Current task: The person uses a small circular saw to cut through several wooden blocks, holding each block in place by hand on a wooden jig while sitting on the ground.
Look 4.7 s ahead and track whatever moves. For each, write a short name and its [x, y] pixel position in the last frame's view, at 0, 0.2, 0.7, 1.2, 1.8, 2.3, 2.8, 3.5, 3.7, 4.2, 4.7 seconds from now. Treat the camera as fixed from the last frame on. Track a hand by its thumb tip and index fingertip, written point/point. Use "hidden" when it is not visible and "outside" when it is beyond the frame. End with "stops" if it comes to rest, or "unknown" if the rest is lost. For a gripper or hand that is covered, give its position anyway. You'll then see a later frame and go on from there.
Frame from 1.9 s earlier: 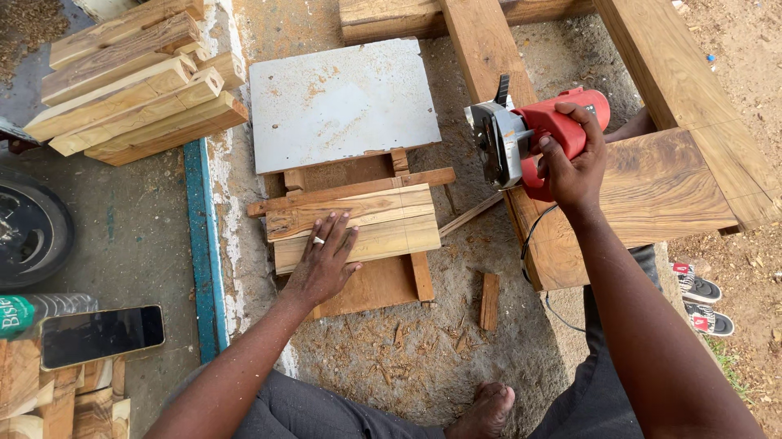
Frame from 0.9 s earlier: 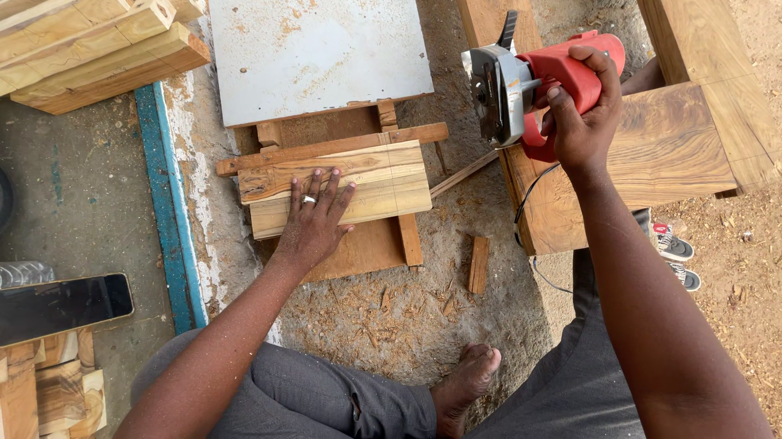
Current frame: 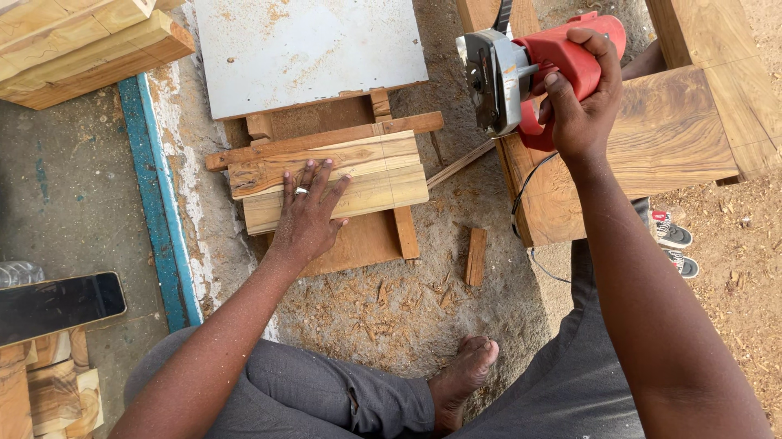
red circular saw: [540, 77] [541, 75] [539, 75] [544, 71] [554, 70] [560, 75] [549, 68] [550, 57] [550, 49] [539, 48] [472, 206]
pale wooden block: [336, 199] [337, 198] [339, 203] [340, 201] [361, 216] [361, 216] [355, 215] [339, 166] [342, 179] [344, 184] [350, 182]
wooden block with dark grain: [324, 162] [324, 162] [324, 162] [327, 166] [344, 178] [241, 133] [131, 93] stops
left hand: [345, 221]/[346, 176] [344, 223]/[345, 177] [356, 215]/[347, 165] [373, 221]/[346, 143] [378, 201]/[344, 152] [244, 144]/[243, 120] [386, 253]/[357, 177] [366, 190]/[336, 127] [372, 200]/[339, 139] [370, 207]/[340, 146] [371, 204]/[343, 145]
right hand: [557, 78]/[571, 45] [557, 75]/[571, 43] [553, 78]/[569, 50] [557, 73]/[575, 43] [559, 70]/[575, 37] [568, 76]/[584, 42] [563, 68]/[579, 33] [563, 57]/[581, 18] [561, 50]/[580, 10] [551, 55]/[571, 12] [508, 213]/[516, 178]

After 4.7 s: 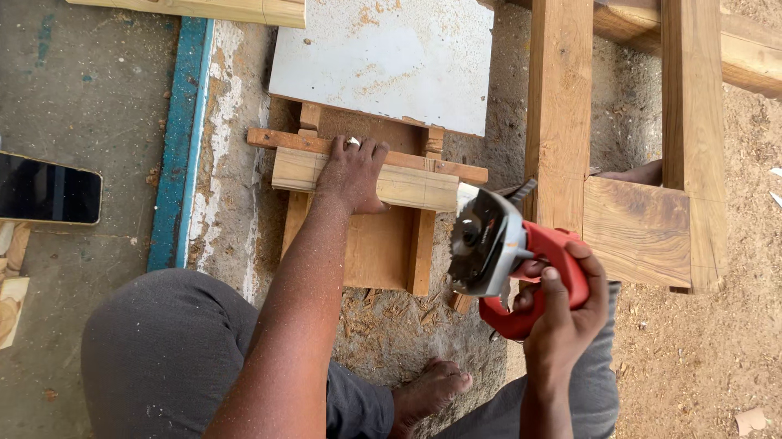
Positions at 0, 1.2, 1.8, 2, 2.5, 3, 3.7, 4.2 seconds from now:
red circular saw: [519, 256] [472, 232] [469, 216] [469, 208] [472, 148] [561, 196] [598, 200] [565, 217]
pale wooden block: [365, 180] [367, 179] [366, 177] [365, 176] [362, 181] [349, 184] [360, 186] [361, 181]
left hand: [382, 210]/[378, 143] [375, 205]/[378, 146] [377, 208]/[377, 144] [378, 208]/[377, 143] [382, 212]/[372, 144] [368, 214]/[372, 146] [364, 183]/[360, 145] [359, 167]/[352, 141]
right hand: [553, 275]/[571, 247] [486, 252]/[504, 233] [488, 237]/[505, 217] [488, 227]/[505, 207] [500, 155]/[515, 133] [595, 207]/[613, 180] [600, 207]/[624, 186] [576, 229]/[598, 207]

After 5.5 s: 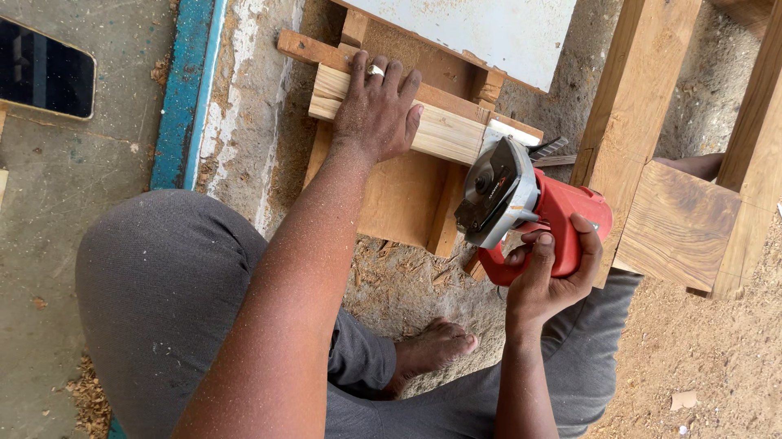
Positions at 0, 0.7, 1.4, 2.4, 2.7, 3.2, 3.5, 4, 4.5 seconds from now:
red circular saw: [529, 207] [533, 188] [553, 109] [670, 191] [698, 207] [720, 209] [726, 205] [707, 204] [698, 201]
pale wooden block: [409, 119] [409, 117] [410, 118] [403, 127] [405, 179] [405, 158] [403, 126] [408, 126] [416, 129]
left hand: [416, 106]/[408, 69] [417, 105]/[408, 66] [415, 106]/[407, 66] [405, 160]/[409, 87] [419, 218]/[392, 155] [389, 152]/[388, 161] [402, 118]/[387, 124] [410, 120]/[390, 128] [433, 102]/[405, 77]
right hand: [546, 234]/[572, 217] [552, 216]/[579, 199] [588, 130]/[611, 109] [685, 207]/[716, 195] [693, 214]/[726, 200] [704, 210]/[744, 197] [710, 212]/[744, 201] [701, 212]/[734, 201] [688, 210]/[722, 198]

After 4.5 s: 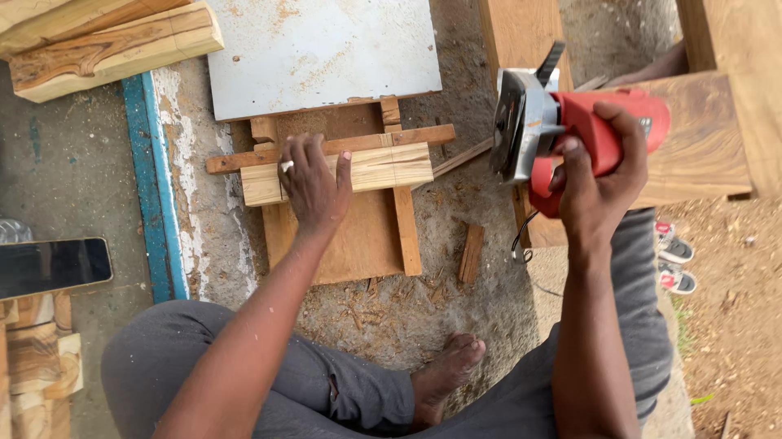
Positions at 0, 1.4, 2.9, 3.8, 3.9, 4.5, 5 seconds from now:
red circular saw: [574, 129] [412, 201] [412, 120] [548, 150] [557, 150] [561, 144] [547, 144]
pale wooden block: [336, 174] [331, 165] [328, 167] [331, 192] [335, 203] [343, 174] [327, 179]
left hand: [336, 149]/[310, 141] [338, 143]/[320, 135] [334, 141]/[315, 131] [338, 198]/[343, 171] [339, 209]/[341, 178] [305, 166]/[284, 136] [319, 155]/[294, 130]
right hand: [571, 141]/[592, 117] [431, 218]/[445, 193] [440, 122]/[446, 88] [562, 155]/[579, 129] [565, 156]/[585, 127] [568, 155]/[589, 124] [558, 154]/[573, 126]

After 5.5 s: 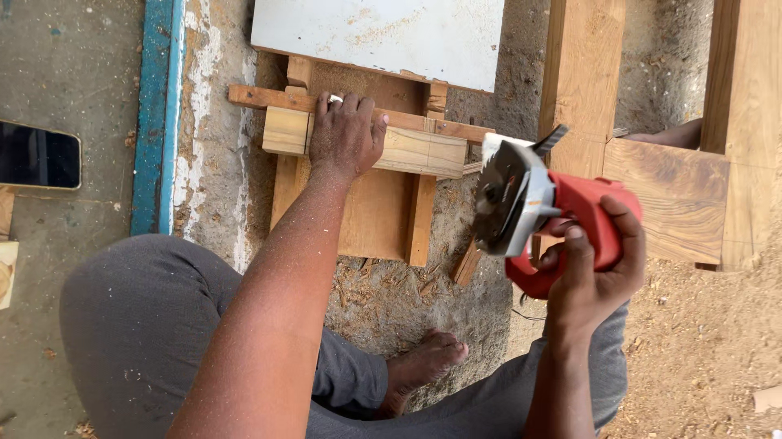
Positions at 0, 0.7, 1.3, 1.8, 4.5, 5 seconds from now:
red circular saw: [552, 210] [471, 207] [469, 190] [469, 176] hidden hidden
pale wooden block: [364, 141] [349, 138] [351, 135] [349, 134] hidden hidden
right hand: [577, 231]/[604, 203] [490, 231]/[511, 208] [493, 213]/[512, 192] [495, 201]/[513, 183] unknown

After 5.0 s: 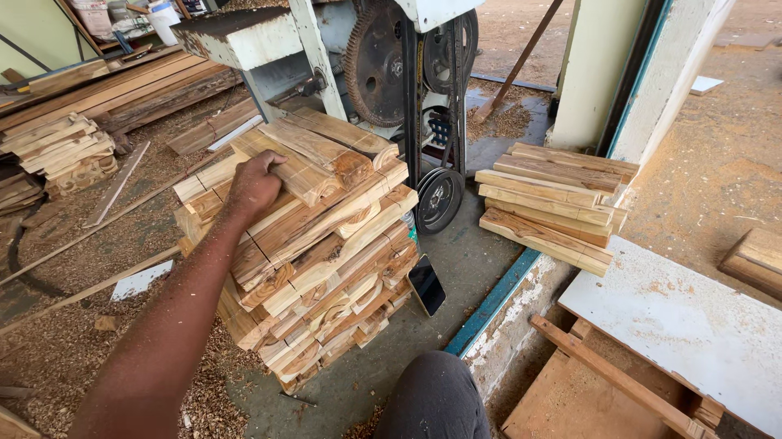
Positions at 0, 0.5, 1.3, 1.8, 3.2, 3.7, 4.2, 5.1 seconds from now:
wooden block with dark grain: [545, 240] [545, 240] [555, 244] [621, 416] [598, 398] stops
left hand: [273, 175]/[284, 157] [445, 194]/[448, 179] [550, 269]/[577, 243] outside/[656, 425] outside/[640, 390] stops

